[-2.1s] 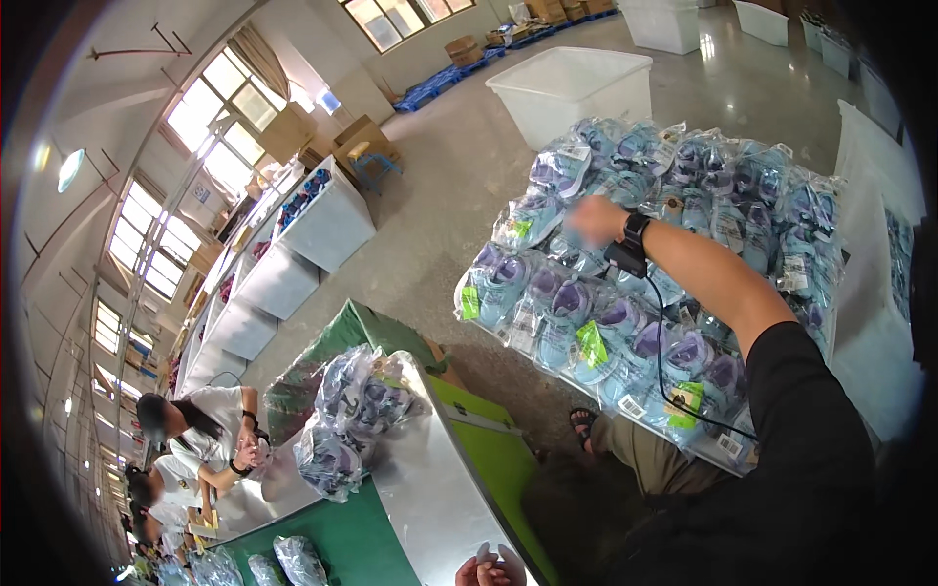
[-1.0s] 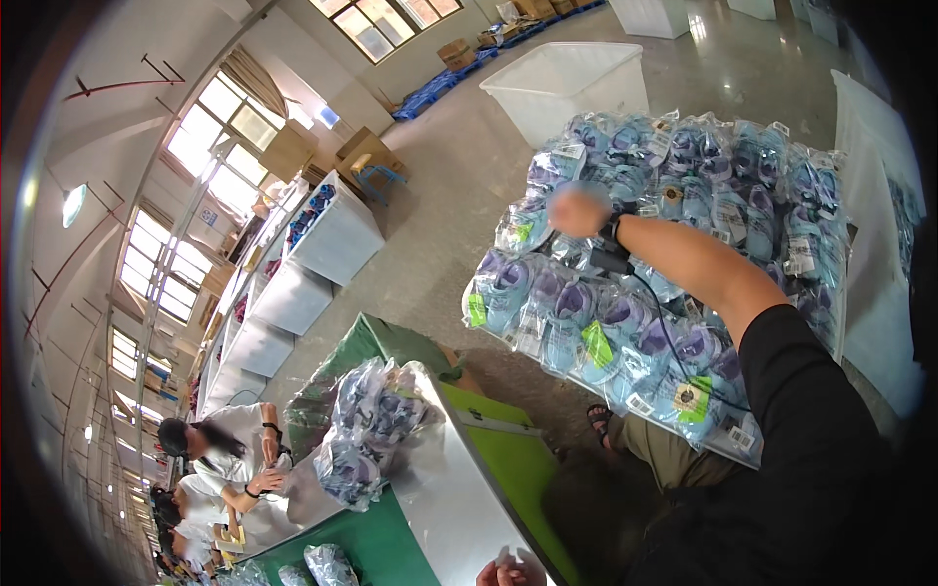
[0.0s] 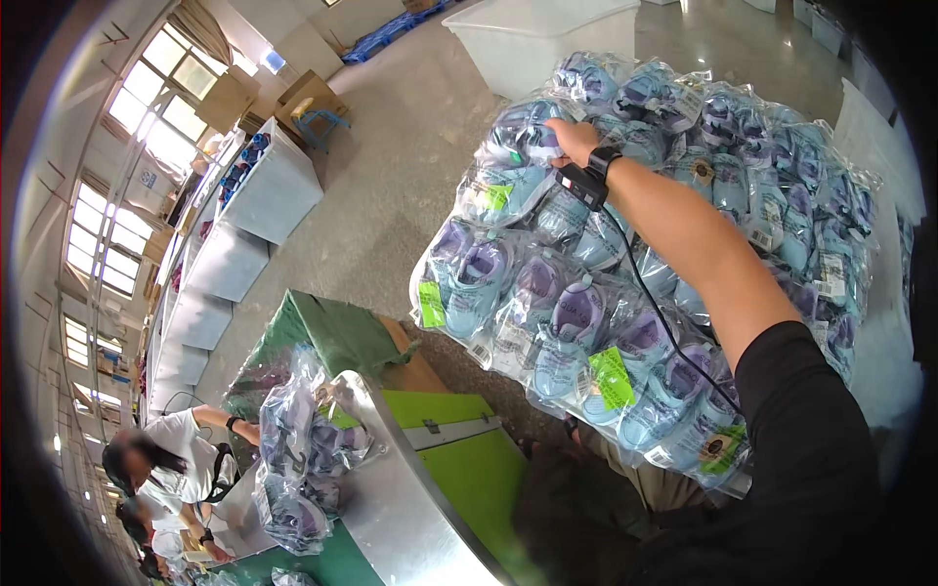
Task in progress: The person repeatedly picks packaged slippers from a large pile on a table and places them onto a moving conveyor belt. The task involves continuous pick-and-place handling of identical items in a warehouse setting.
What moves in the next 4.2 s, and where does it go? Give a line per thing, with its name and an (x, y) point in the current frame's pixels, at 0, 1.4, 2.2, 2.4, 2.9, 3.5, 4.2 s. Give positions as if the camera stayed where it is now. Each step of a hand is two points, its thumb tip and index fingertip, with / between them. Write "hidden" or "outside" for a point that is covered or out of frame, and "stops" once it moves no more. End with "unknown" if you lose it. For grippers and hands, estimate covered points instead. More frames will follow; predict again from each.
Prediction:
left hand: outside outside outside (312, 582)/outside outside outside outside
right hand: (545, 120)/(551, 136) (482, 249)/(479, 243) (641, 528)/(618, 504) (645, 521)/(624, 498) (619, 542)/(603, 527) outside (540, 534)/(533, 533)

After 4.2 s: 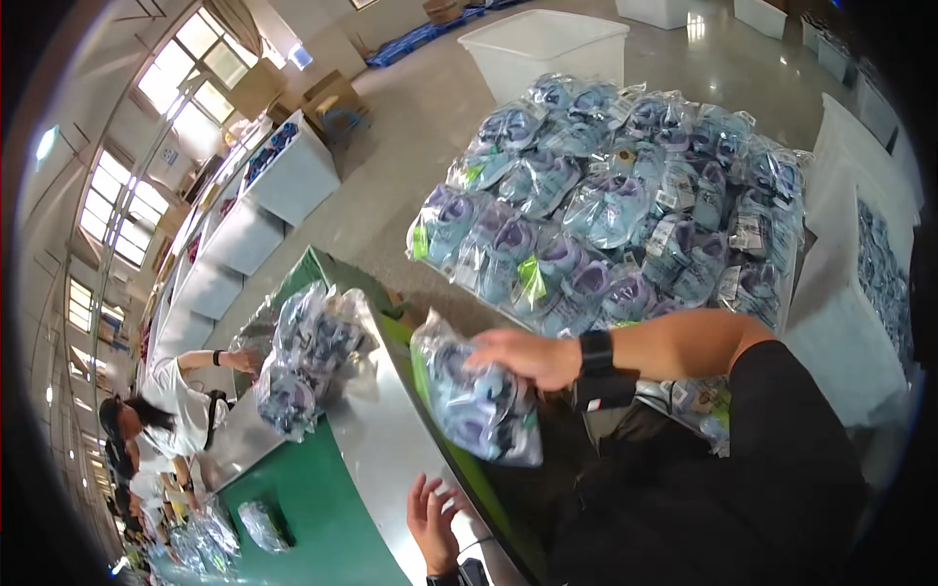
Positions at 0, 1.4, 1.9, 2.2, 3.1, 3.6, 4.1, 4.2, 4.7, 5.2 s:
bagged pair of light blue slippers: (476, 396) hidden hidden (564, 126) stops
bagged pair of light blue slippers: (262, 524) (262, 524) (262, 524) hidden hidden (338, 493) (334, 506) (337, 503) (405, 506) (455, 478)
left hand: (432, 497)/(418, 478) (423, 509)/(421, 499) (293, 532)/(288, 531) (290, 503)/(280, 506) (323, 498)/(303, 492) (325, 539)/(335, 521) (346, 532)/(344, 524) (336, 538)/(338, 528) (366, 541)/(380, 522) (398, 516)/(410, 496)
right hand: (466, 361)/(464, 371) (393, 445)/(391, 439) (378, 460)/(385, 461) (372, 461)/(379, 462) (373, 460)/(375, 459) (371, 459)/(382, 458) (366, 457)/(372, 454) (372, 446)/(378, 448) (394, 448)/(407, 470) (458, 436)/(458, 439)

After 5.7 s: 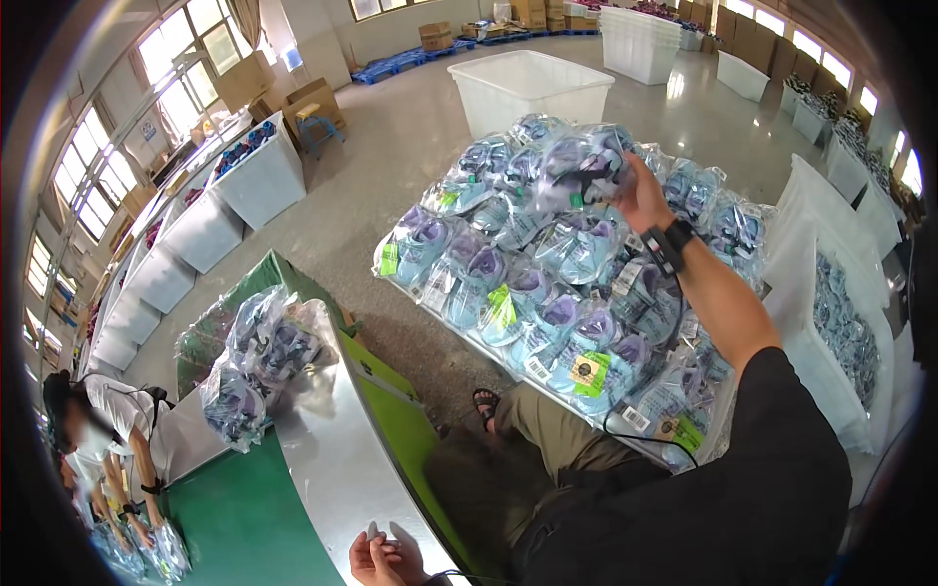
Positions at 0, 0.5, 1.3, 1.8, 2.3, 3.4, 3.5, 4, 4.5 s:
bagged pair of light blue slippers: (583, 168) (596, 187) stops
left hand: (376, 541)/(373, 532) (376, 543)/(370, 534) (370, 544)/(364, 535) (312, 545)/(313, 536) (314, 533)/(316, 527) (337, 515)/(335, 508) (338, 515)/(335, 508) (335, 516)/(333, 511) (329, 526)/(327, 520)
right hand: (618, 159)/(606, 163) (588, 219)/(584, 223) (327, 501)/(333, 498) (333, 479)/(338, 483) (333, 475)/(339, 480) (331, 474)/(336, 476) (332, 474)/(336, 476) (330, 476)/(335, 477) (325, 486)/(330, 485)

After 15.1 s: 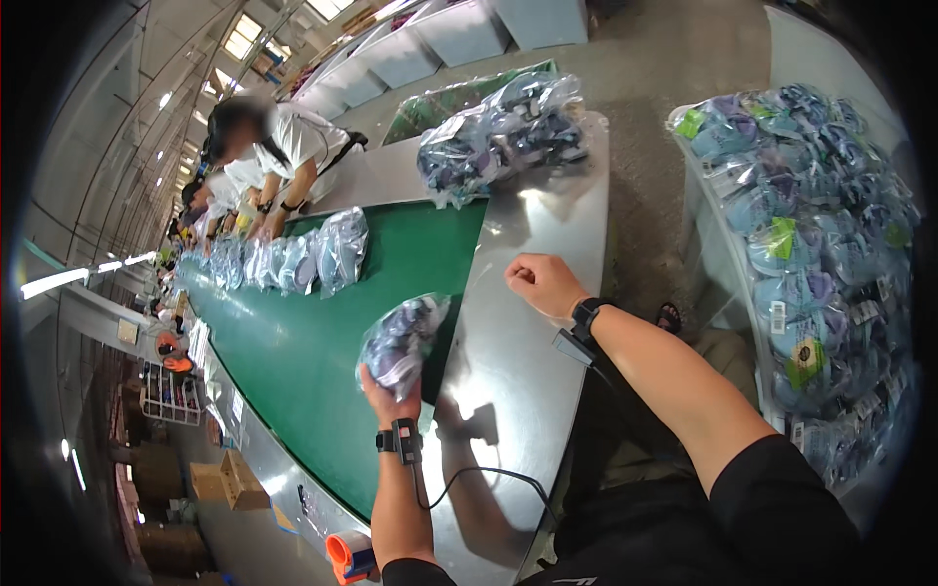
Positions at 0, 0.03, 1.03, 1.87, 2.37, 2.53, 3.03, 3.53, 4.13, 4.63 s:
bagged pair of light blue slippers: (402, 343) (398, 340) (683, 441) (907, 308) (901, 276) (901, 277) (905, 275) stops
left hand: (365, 360)/(387, 346) (360, 359)/(383, 343) (593, 384)/(613, 386) (567, 383)/(574, 362) (525, 371)/(527, 354) (531, 372)/(534, 355) (522, 356)/(529, 347) (371, 288)/(369, 278) (366, 265)/(374, 279) (401, 285)/(375, 276)
right hand: (514, 277)/(516, 277) (514, 278)/(517, 277) (725, 378)/(707, 338) unknown

